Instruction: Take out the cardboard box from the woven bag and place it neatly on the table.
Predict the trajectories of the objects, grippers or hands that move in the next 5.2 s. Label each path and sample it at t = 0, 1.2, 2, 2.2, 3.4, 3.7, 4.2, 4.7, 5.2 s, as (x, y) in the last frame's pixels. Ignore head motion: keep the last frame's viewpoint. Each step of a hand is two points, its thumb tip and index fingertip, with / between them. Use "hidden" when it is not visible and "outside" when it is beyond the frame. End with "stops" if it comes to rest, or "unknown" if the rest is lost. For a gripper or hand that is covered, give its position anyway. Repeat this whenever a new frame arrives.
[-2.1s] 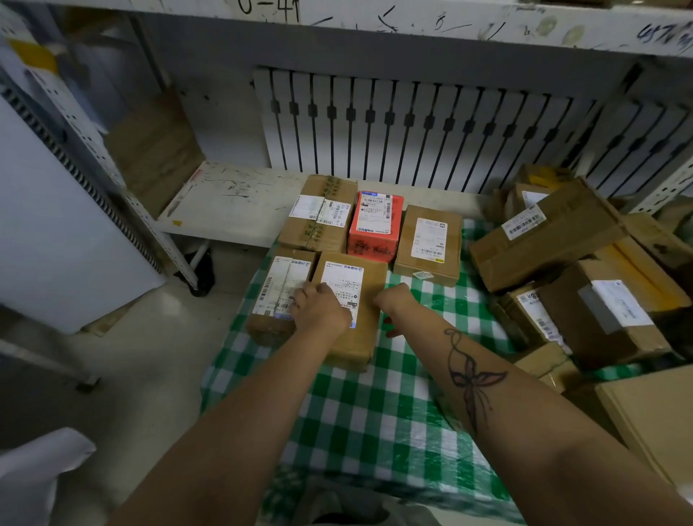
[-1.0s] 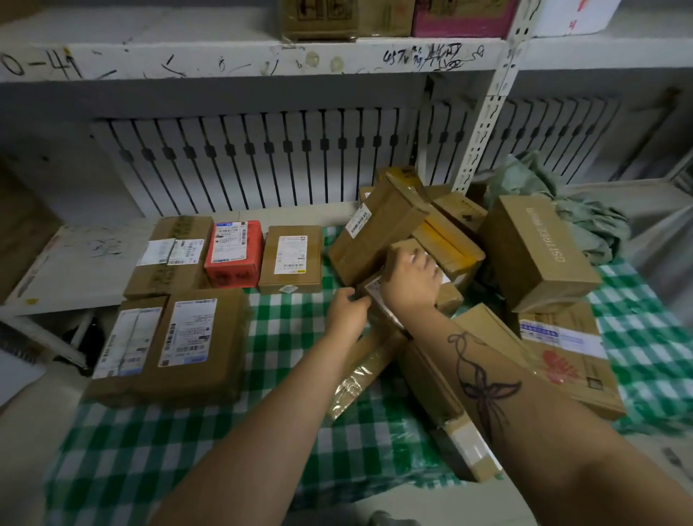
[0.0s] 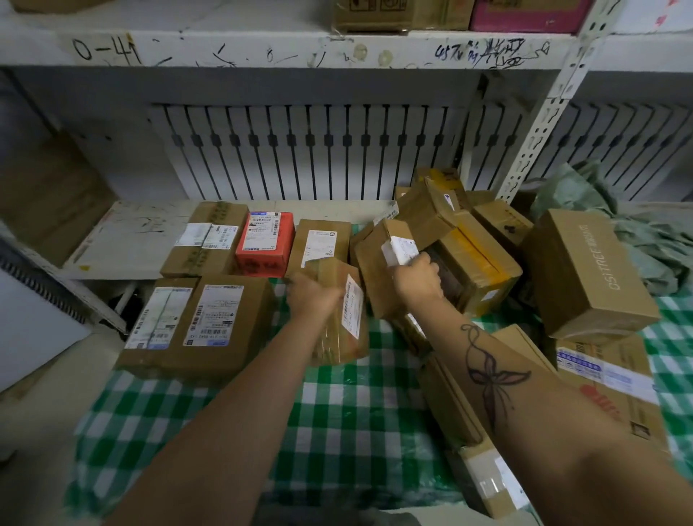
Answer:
brown box with diagonal label: (336, 310) (301, 315) (297, 314) (293, 316) stops
flat brown box with label folded over its edge: (388, 266) (362, 314) (356, 324) (353, 321) (336, 310) (340, 316) (353, 310) stops
left hand: (342, 288)/(304, 271) (300, 356)/(300, 308) (317, 364)/(309, 313) (341, 367)/(334, 320) (337, 352)/(309, 291) (345, 328)/(318, 306) (337, 324)/(334, 318) (316, 345)/(307, 315) (289, 310)/(287, 295)
right hand: (392, 263)/(417, 259) (370, 315)/(377, 319) (375, 331)/(377, 329) (369, 316)/(375, 317) (342, 327)/(334, 313) (354, 326)/(341, 318) (381, 321)/(381, 321) (363, 314)/(389, 316) (303, 301)/(319, 292)

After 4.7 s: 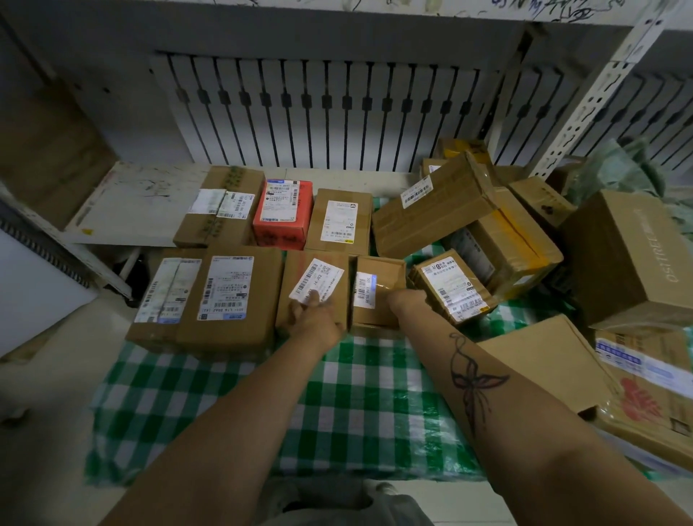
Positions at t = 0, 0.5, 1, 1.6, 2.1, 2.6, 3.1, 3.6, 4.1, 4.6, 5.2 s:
long brown box with small barcode label: (433, 204) (433, 204) (433, 204) (433, 204) (433, 203) (432, 197) (409, 206) (392, 207) (398, 212) stops
left hand: (341, 325)/(331, 294) (315, 288)/(312, 272) (267, 319)/(257, 269) (342, 273)/(325, 234) (398, 247)/(374, 219) (401, 250)/(375, 229) (378, 209)/(355, 221) (387, 214)/(357, 235) (388, 228)/(376, 240) (378, 241)/(371, 244) (388, 246)/(373, 233)
right hand: (392, 295)/(417, 298) (329, 279)/(344, 269) (307, 310)/(325, 293) (353, 264)/(363, 260) (427, 207)/(445, 224) (457, 190)/(472, 205) (439, 181)/(439, 196) (417, 218)/(413, 213) (420, 233)/(415, 233) (422, 236)/(417, 243) (411, 236)/(414, 238)

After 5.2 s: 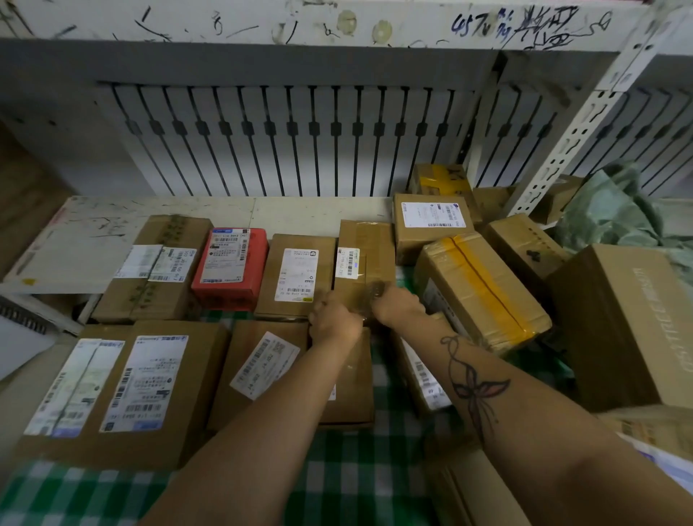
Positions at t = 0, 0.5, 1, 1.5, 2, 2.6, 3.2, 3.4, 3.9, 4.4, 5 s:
small yellow-taped box with large label: (424, 374) (422, 371) (422, 368) (405, 375) stops
tan oblong box with clear tape: (466, 483) (466, 483) (466, 483) (466, 483) (466, 483) (466, 483) (494, 485) (485, 500) outside (423, 519) (326, 488)
left hand: (349, 312)/(333, 294) (371, 343)/(377, 337) (408, 362)/(410, 369) (379, 374)/(382, 380) (406, 380)/(411, 383) (434, 431)/(432, 428) (479, 500)/(434, 464) (444, 494)/(420, 467) outside outside outside
right hand: (376, 297)/(382, 295) (408, 338)/(441, 322) (441, 363)/(445, 358) (431, 370)/(438, 365) (446, 368)/(451, 359) (534, 392)/(519, 377) (567, 459)/(565, 438) (564, 473)/(553, 448) outside/(567, 505) outside outside/(461, 525)

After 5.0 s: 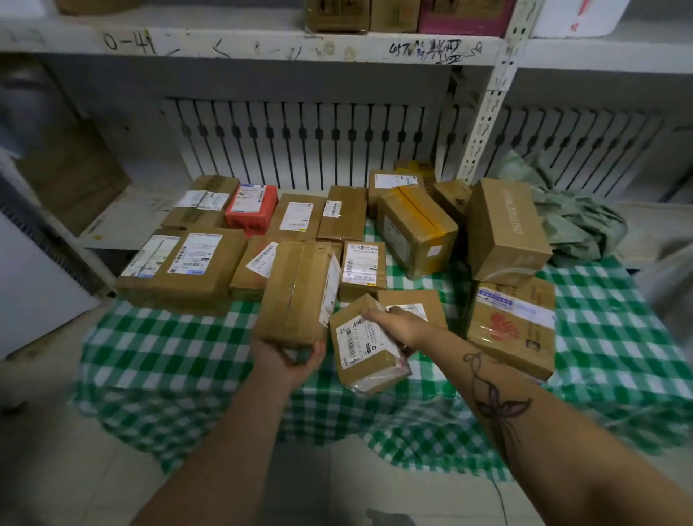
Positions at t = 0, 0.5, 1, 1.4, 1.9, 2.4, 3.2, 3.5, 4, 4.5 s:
tan oblong box with clear tape: (298, 293) (273, 331) (269, 310) (262, 317) (211, 327) (146, 353) (96, 352) (107, 343) (129, 338) (129, 338)
small brown box with white tape and label: (368, 345) (343, 325) (328, 319) (317, 311) (259, 304) (231, 302) (128, 346) (141, 345) (158, 348) (159, 346)
left hand: (271, 319)/(300, 327) (235, 338)/(270, 353) (287, 347)/(222, 320) (253, 331)/(214, 316) (169, 347)/(174, 358) (64, 391)/(103, 372) (21, 370)/(42, 380) (32, 366)/(64, 359) (46, 352)/(30, 373) (125, 275)/(107, 264)
right hand: (361, 309)/(378, 319) (318, 300)/(351, 294) (303, 274)/(345, 286) (299, 273)/(333, 277) (277, 270)/(265, 297) (238, 277)/(229, 290) (141, 322)/(144, 333) (163, 323)/(156, 333) (175, 327)/(188, 333) (175, 280)/(208, 279)

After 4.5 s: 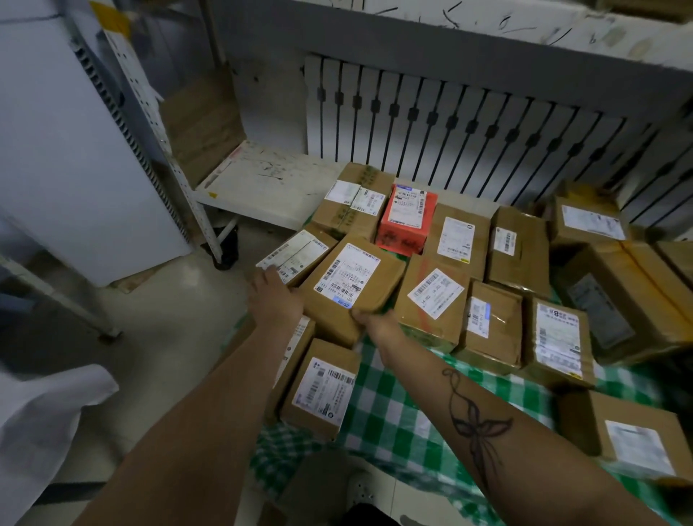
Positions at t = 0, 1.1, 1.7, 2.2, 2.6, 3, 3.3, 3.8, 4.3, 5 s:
tan oblong box with clear tape: (279, 356) (261, 349) (263, 338) (258, 343) stops
small brown box with orange tape and split label: (623, 436) (623, 436) (623, 436) (623, 436) (623, 436) (619, 432) (601, 424) (567, 409) (453, 376) (389, 357)
left hand: (290, 288)/(269, 267) (307, 309)/(255, 297) (310, 333)/(257, 298) (352, 324)/(351, 319) (459, 363)/(461, 371) (563, 422)/(565, 425) (632, 460)/(611, 451) (584, 405)/(565, 402) (444, 386)/(428, 378) (365, 381)/(362, 380)
right hand: (346, 311)/(370, 309) (333, 342)/(357, 342) (353, 362)/(345, 365) (381, 347)/(370, 349) (477, 370)/(468, 369) (637, 423)/(645, 406) (679, 447)/outside (652, 409)/(632, 415) (493, 384)/(497, 357) (408, 382)/(404, 362)

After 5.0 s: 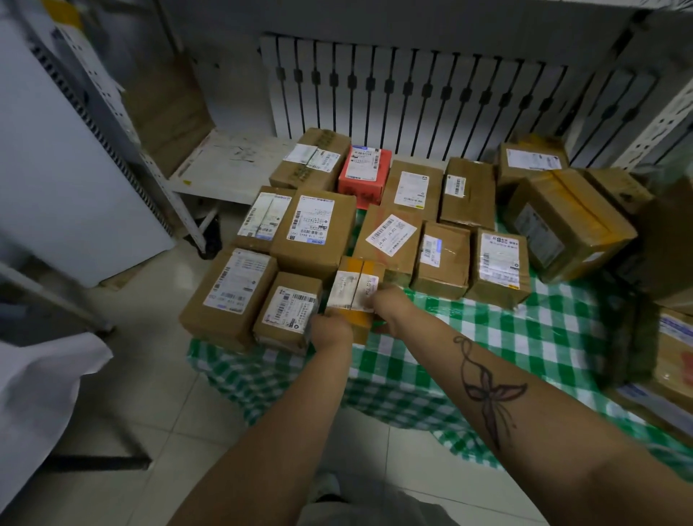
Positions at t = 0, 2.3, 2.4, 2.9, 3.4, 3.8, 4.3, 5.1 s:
brown OSITREE box: (669, 239) (671, 245) (672, 245) (647, 209) (583, 235) (542, 255) (452, 289) (390, 324)
left hand: (329, 311)/(328, 314) (677, 253)/(654, 259) outside/(673, 261) outside/(659, 239) outside/(628, 244) (612, 259)/(584, 249) (501, 290)/(505, 288) (402, 305)/(397, 315)
right hand: (362, 302)/(361, 290) outside outside outside outside (659, 253)/(649, 224) (529, 282)/(511, 291) (441, 324)/(436, 325)

